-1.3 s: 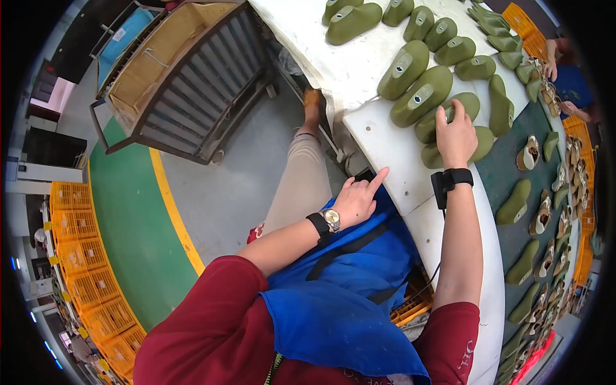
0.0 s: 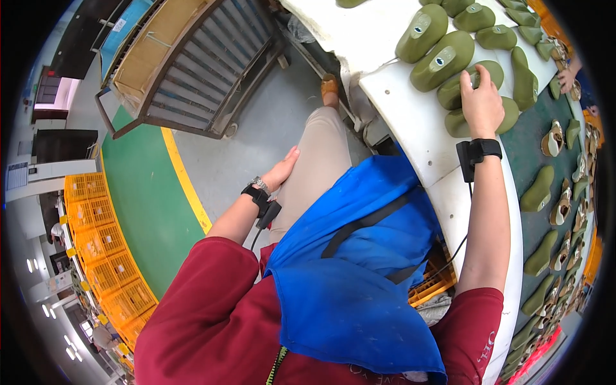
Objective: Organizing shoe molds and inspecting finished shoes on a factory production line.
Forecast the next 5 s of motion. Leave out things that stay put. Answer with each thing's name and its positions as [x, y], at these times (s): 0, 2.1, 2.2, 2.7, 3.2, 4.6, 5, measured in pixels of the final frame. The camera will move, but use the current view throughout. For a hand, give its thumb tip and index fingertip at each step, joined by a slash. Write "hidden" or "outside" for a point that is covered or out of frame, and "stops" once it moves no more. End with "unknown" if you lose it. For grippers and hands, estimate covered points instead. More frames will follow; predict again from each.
green shoe last: [496, 115] [496, 115] [492, 109] [516, 134] [523, 125] [546, 147] [546, 147]
brown and white sneaker: hidden hidden hidden hidden hidden outside [527, 372]
left hand: [298, 150]/[297, 149] [360, 142]/[363, 118] [427, 94]/[439, 64] [432, 83]/[434, 42] [424, 78]/[430, 41] unknown
right hand: [464, 74]/[477, 67] [464, 91]/[473, 78] [464, 115]/[469, 100] [510, 132]/[514, 120] [509, 120]/[522, 114] outside unknown

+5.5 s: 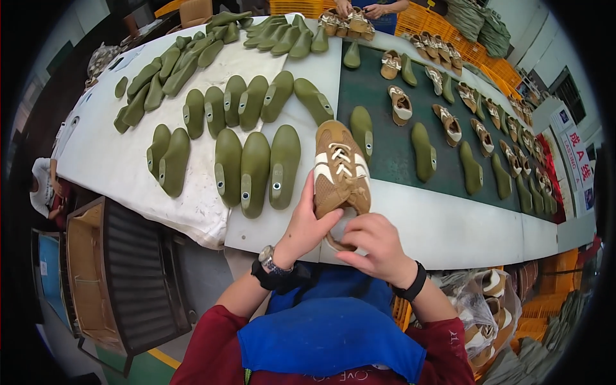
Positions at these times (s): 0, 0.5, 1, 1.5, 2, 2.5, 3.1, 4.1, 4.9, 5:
green shoe last: [362, 132] [362, 132] [362, 132] [362, 132] [362, 132] [362, 132] [362, 132] [367, 136] [372, 139] [372, 139]
brown and white sneaker: [341, 178] [356, 175] [353, 179] [355, 187] [340, 186] [360, 177] [349, 96] [355, 96] stops
left hand: [340, 209]/[315, 167] [335, 200]/[333, 183] [337, 201]/[339, 182] [331, 203]/[345, 193] [324, 199]/[333, 178] [297, 191]/[292, 163] [227, 224]/[222, 212] [245, 225]/[241, 213] [197, 273]/[189, 262] [176, 248]/[166, 235]
right hand: [337, 255]/[346, 243] [365, 205]/[361, 187] [357, 207]/[350, 201] [364, 206]/[369, 193] [361, 198]/[371, 177] [363, 200]/[370, 186] [349, 123]/[345, 107] [360, 146]/[373, 132] [251, 169]/[261, 153] [253, 172]/[261, 156]

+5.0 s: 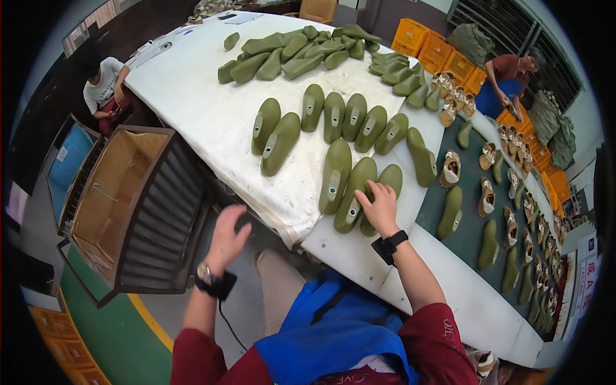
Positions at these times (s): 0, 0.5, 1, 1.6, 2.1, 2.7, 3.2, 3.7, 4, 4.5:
green shoe last: [386, 191] [386, 191] [387, 195] [385, 197] [388, 205] [397, 221] [407, 224] stops
green shoe last: [355, 194] [355, 194] [359, 193] [359, 193] [360, 203] [373, 203] [390, 205] [389, 215] stops
green shoe last: [335, 176] [335, 176] [335, 176] [335, 176] [335, 176] [354, 182] [372, 184] [379, 185] stops
green shoe last: [280, 143] [280, 143] [302, 152] [304, 166] [315, 176] [328, 182] [342, 190] [347, 184] stops
green shoe last: [265, 125] [267, 126] [275, 152] [280, 158] [295, 161] [304, 182] [319, 187] [328, 183] stops
left hand: [247, 229]/[243, 212] [273, 134]/[269, 124] [300, 166]/[299, 138] [285, 169]/[309, 161] [301, 191]/[320, 179] [297, 190]/[319, 164] [315, 201]/[325, 176] [241, 87]/[242, 71] [256, 84]/[253, 68] [242, 83]/[251, 92]
right hand: [357, 196]/[368, 185] [362, 198]/[377, 194] [351, 204]/[371, 201] [351, 205]/[369, 200] [353, 217]/[371, 213] [352, 215]/[364, 219] [346, 212]/[368, 200] [327, 171]/[338, 159] [273, 98]/[282, 98] [269, 87]/[289, 78]

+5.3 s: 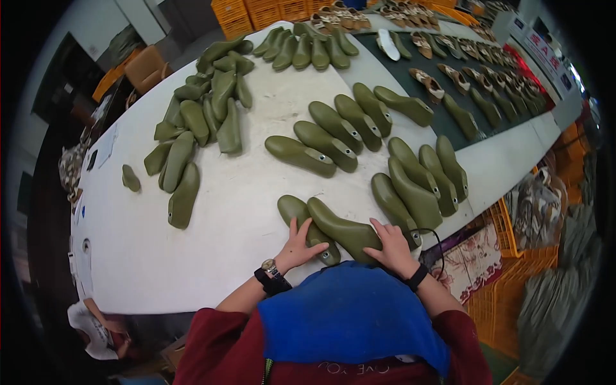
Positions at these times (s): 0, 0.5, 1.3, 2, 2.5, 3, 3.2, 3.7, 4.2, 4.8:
green shoe last: [307, 228] [342, 211] [327, 192] stops
green shoe last: [346, 231] [367, 204] [371, 188] stops
green shoe last: [184, 195] [184, 195] [197, 190] [205, 193] [294, 219] [287, 219] stops
green shoe last: [229, 128] [229, 128] [228, 129] [262, 171] [322, 230] [317, 233] [306, 221] stops
green shoe last: [177, 161] [177, 161] [177, 161] [177, 161] [177, 161] [177, 161] [185, 166] [200, 165] [201, 157] [256, 184]
green shoe last: [166, 170] [166, 170] [166, 170] [166, 170] [166, 170] [166, 170] [166, 170] [166, 170] [183, 164] [225, 189]
left hand: [322, 242]/[305, 217] [363, 232]/[344, 198] [200, 202]/[188, 193] [210, 201]/[196, 190] [315, 238]/[290, 211] [218, 201]/[204, 189] [189, 191]/[174, 183] [191, 179]/[178, 163] [189, 186]/[177, 171] [232, 205]/[218, 191]
right hand: [367, 252]/[372, 223] [379, 232]/[382, 212] [232, 148]/[232, 132] [255, 160]/[265, 153] [328, 252]/[323, 227] [333, 239]/[322, 221] [330, 235]/[318, 217] [264, 195]/[255, 186] [207, 184]/[199, 176] [251, 179]/[254, 172]

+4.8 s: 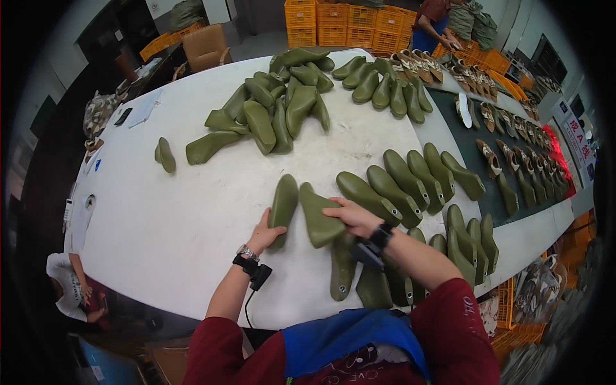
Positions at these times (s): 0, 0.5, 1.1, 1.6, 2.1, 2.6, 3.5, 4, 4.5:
green shoe last: [321, 216] [432, 255] [436, 244] [427, 239] stops
green shoe last: [282, 208] [408, 254] [403, 261] [397, 254] stops
green shoe last: [299, 109] [299, 109] [299, 109] [299, 109] [306, 105] [323, 143] [429, 226] [426, 221] [429, 225]
green shoe last: [260, 125] [260, 125] [260, 125] [260, 125] [260, 125] [260, 125] [257, 126] [293, 105] [338, 93]
left hand: [284, 226]/[269, 206] [405, 286]/[395, 251] [385, 277]/[384, 245] [293, 148]/[286, 146] [311, 128]/[303, 131] [301, 161]/[308, 169] [270, 138]/[256, 143] [299, 112]/[295, 108] [260, 127]/[248, 118]
right hand: [323, 211]/[321, 203] [441, 269]/[448, 247] [429, 263]/[432, 245] [452, 274]/[455, 265] [455, 259]/[456, 252] [460, 226]/[461, 206] [461, 238]/[452, 237] [456, 230]/[448, 234] [463, 239]/[455, 242]

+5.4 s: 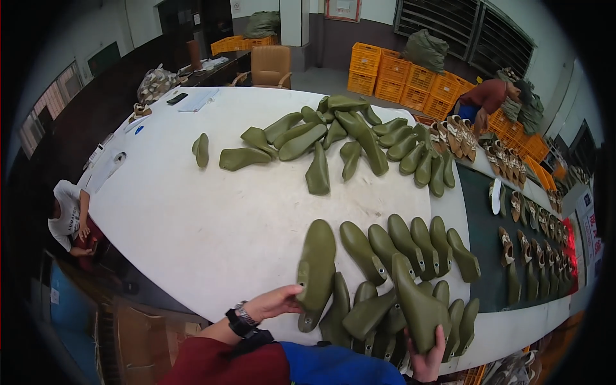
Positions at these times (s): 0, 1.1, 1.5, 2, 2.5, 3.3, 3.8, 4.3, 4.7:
green shoe last: [419, 305] [428, 320] [434, 320] hidden hidden hidden hidden hidden hidden
green shoe last: [316, 273] [423, 299] stops
green shoe last: [258, 141] [258, 141] [258, 141] [258, 141] [254, 140] [313, 264] [327, 276] [329, 281] [330, 282]
green shoe last: [201, 150] [201, 150] [201, 150] [201, 150] [201, 150] [201, 150] [200, 150] [248, 126] [340, 147]
left hand: [300, 286]/[313, 289] [337, 298]/[344, 286] [240, 256]/[234, 248] [271, 162]/[272, 147] [278, 155]/[275, 152] [274, 203]/[283, 201] [208, 163]/[198, 161] [240, 136]/[245, 141] [278, 146]/[269, 134]
right hand: [442, 326]/[426, 320] [418, 340]/[438, 324] [431, 332]/[450, 318] [450, 327]/[460, 317] [439, 302]/[444, 297] [350, 287]/[343, 286] [361, 305]/[361, 302] [359, 307]/[357, 304] [357, 308]/[355, 306]

